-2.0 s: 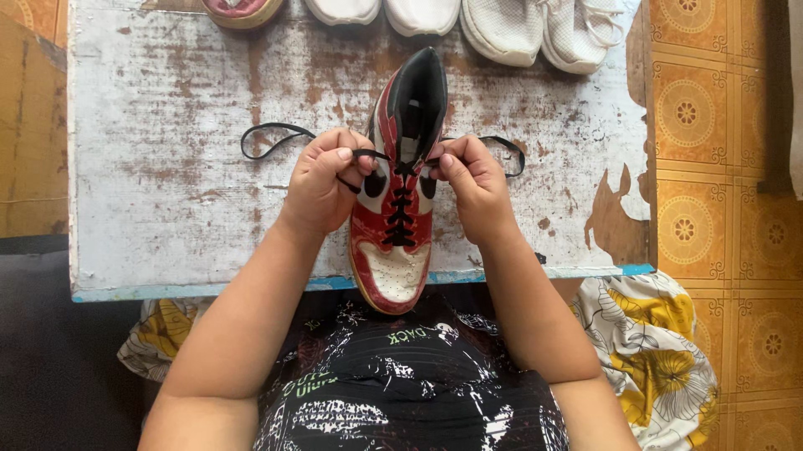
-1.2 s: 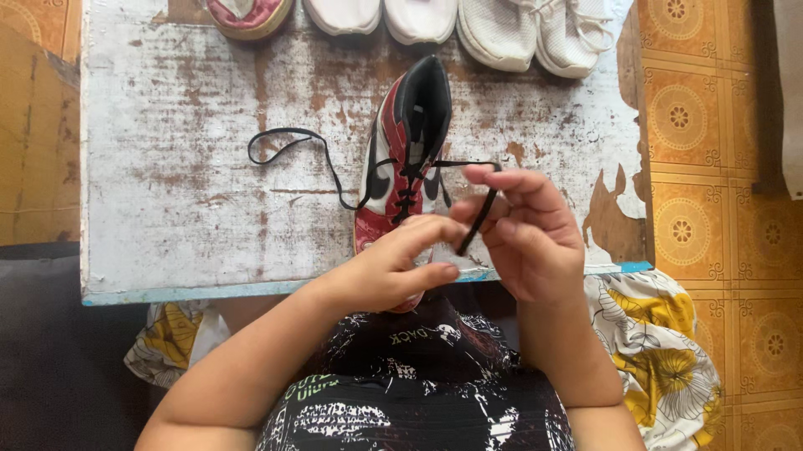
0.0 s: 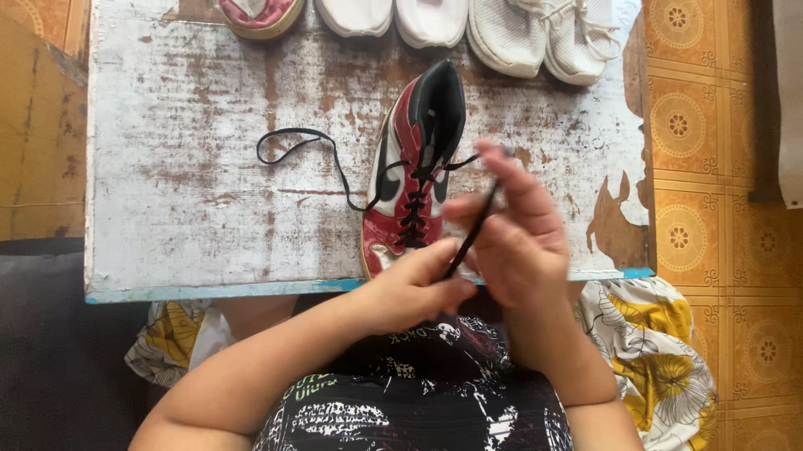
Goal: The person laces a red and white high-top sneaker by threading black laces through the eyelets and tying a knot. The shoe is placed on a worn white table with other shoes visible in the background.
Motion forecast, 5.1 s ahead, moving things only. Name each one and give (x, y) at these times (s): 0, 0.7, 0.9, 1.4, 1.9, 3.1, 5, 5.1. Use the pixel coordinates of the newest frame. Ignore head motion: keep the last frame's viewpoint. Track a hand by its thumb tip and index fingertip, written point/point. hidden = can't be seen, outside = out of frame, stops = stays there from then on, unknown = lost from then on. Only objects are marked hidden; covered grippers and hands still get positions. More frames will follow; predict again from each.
black shoelace: (420, 182) (415, 182) (419, 183) (411, 187) (416, 182) (417, 189) hidden (387, 167)
left hand: (467, 289)/(470, 271) (308, 242)/(317, 245) (384, 231)/(383, 221) (403, 242)/(398, 231) (413, 264)/(399, 250) (393, 156)/(422, 140) unknown
right hand: (497, 219)/(500, 161) (513, 195)/(514, 151) (498, 199)/(500, 163) (467, 248)/(475, 238) (470, 219)/(465, 217) (432, 164)/(434, 152) (471, 144)/(460, 120) (462, 149)/(453, 130)

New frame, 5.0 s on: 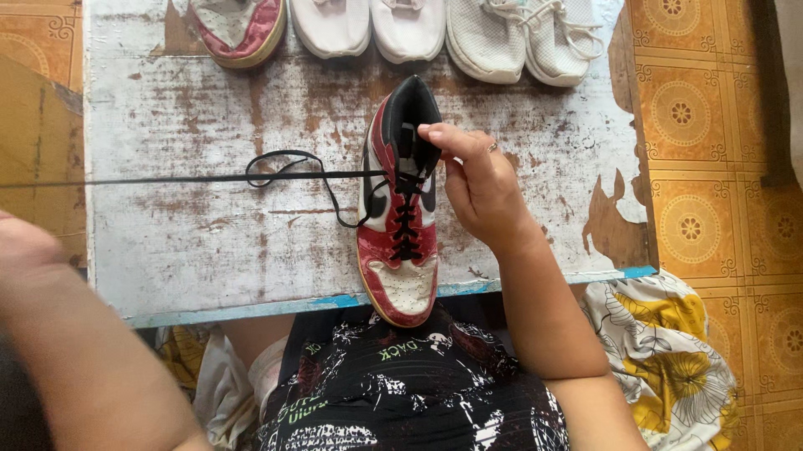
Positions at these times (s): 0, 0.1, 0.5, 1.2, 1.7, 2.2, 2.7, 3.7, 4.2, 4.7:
black shoelace: hidden (377, 184) (399, 204) (388, 192) (378, 188) (353, 194) (371, 209) (393, 201) (410, 222) (412, 225)
right hand: (450, 156)/(434, 136) (441, 162)/(429, 146) (410, 183)/(406, 166) (438, 180)/(438, 159) (437, 197)/(438, 185) (418, 211)/(416, 203) (398, 238)/(396, 230) (408, 238)/(420, 240) (443, 175)/(432, 154) (445, 162)/(446, 156)

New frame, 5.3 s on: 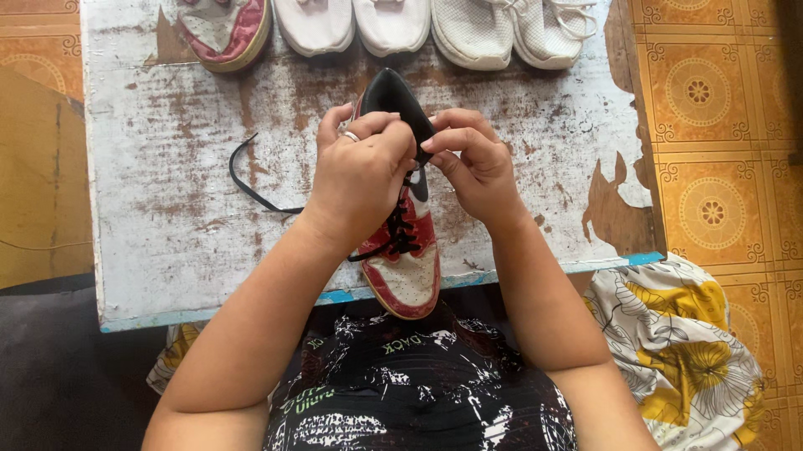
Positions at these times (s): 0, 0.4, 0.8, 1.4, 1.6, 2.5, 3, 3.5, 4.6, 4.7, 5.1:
red and white high-top sneaker: (398, 197) (397, 195) (395, 196) (400, 200) (391, 200) (391, 207) (384, 212) stops
black shoelace: (398, 218) (399, 211) (398, 194) (409, 187) (396, 193) (396, 196) (392, 198) (396, 197) (396, 204) (396, 208) (393, 212)
left hand: (409, 156)/(406, 152) (401, 156)/(400, 140) (382, 162)/(372, 142) (309, 175)/(309, 170) (362, 181)/(352, 165) (340, 168)/(350, 176) (375, 209)/(358, 190) (383, 274)/(395, 282) (386, 237)/(380, 230) (376, 207)/(381, 186) (373, 167)/(394, 147)
right hand: (429, 154)/(429, 147) (423, 162)/(433, 143) (456, 162)/(456, 164) outside (579, 179)/(585, 175) (444, 177)/(444, 180) (464, 211)/(468, 179) (518, 192)/(520, 170) (408, 228)/(405, 225) (415, 207)/(413, 205) (411, 183)/(411, 175)

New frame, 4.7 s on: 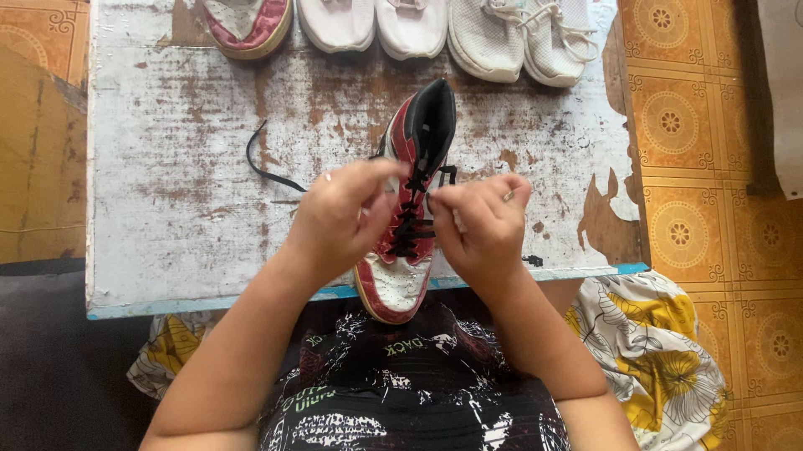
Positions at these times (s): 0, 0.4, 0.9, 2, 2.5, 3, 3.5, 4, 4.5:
black shoelace: (413, 200) (409, 205) (409, 209) (411, 196) (401, 173) (417, 180) (413, 184) (399, 179) (393, 177)
left hand: (395, 198)/(402, 178) (392, 159)/(416, 141) (394, 162)/(408, 136) (411, 161)/(398, 152) (217, 131)/(232, 117) (191, 136)/(185, 130) (396, 143)/(392, 141) (218, 96)/(259, 143) (275, 147)/(252, 112)
right hand: (431, 201)/(431, 198) (428, 177)/(430, 169) (419, 170)/(415, 154) (431, 152)/(421, 144) (460, 157)/(451, 125) (460, 160)/(452, 128) (449, 168)/(448, 128) stops

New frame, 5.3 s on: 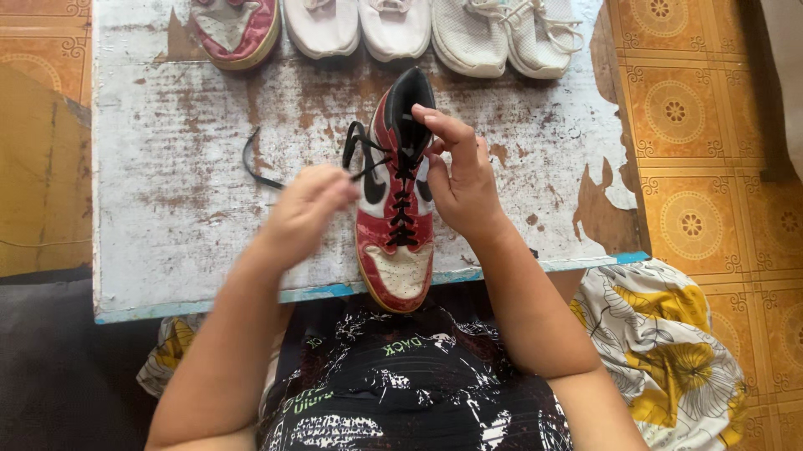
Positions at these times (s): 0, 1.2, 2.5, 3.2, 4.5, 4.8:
black shoelace: (393, 180) (396, 191) (396, 212) (394, 212) (407, 195) (404, 193)
left hand: (339, 183)/(349, 200) (381, 180)/(379, 171) (412, 157)/(405, 154) (408, 162)/(404, 155) (299, 154)/(312, 155) (377, 171)/(378, 157)
right hand: (438, 155)/(430, 118) (429, 153)/(422, 133) (427, 166)/(431, 145) (425, 168)/(429, 145) (745, 230)/(737, 225) (642, 195)/(623, 193)

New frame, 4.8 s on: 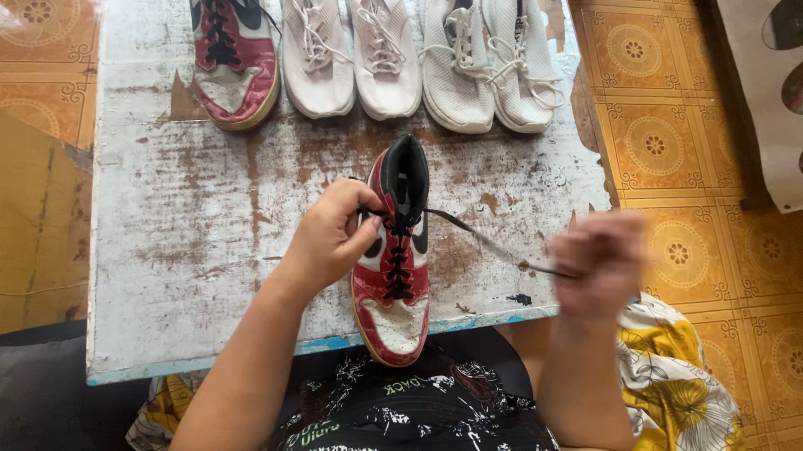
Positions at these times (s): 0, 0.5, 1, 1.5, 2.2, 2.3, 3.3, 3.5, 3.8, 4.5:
black shoelace: (400, 238) (400, 231) (401, 234) (400, 250) (401, 236) (399, 234) (406, 257) (406, 252) (408, 253) (409, 245)
left hand: (373, 218)/(374, 205) (372, 212)/(369, 213) (394, 223)/(386, 206) (404, 218)/(399, 206) (383, 211)/(380, 213) (371, 202)/(380, 210) (391, 285)/(386, 275) (395, 271)/(403, 251) (408, 271)/(421, 262) (407, 260)/(410, 259)
right hand: (620, 233)/(603, 231) (449, 206)/(449, 210) (439, 206)/(441, 202) (441, 210)/(439, 207) (447, 204)/(442, 214) (448, 203)/(443, 212) (413, 269)/(404, 243) (419, 270)/(413, 249) (422, 277)/(425, 269) (431, 238)/(442, 219)

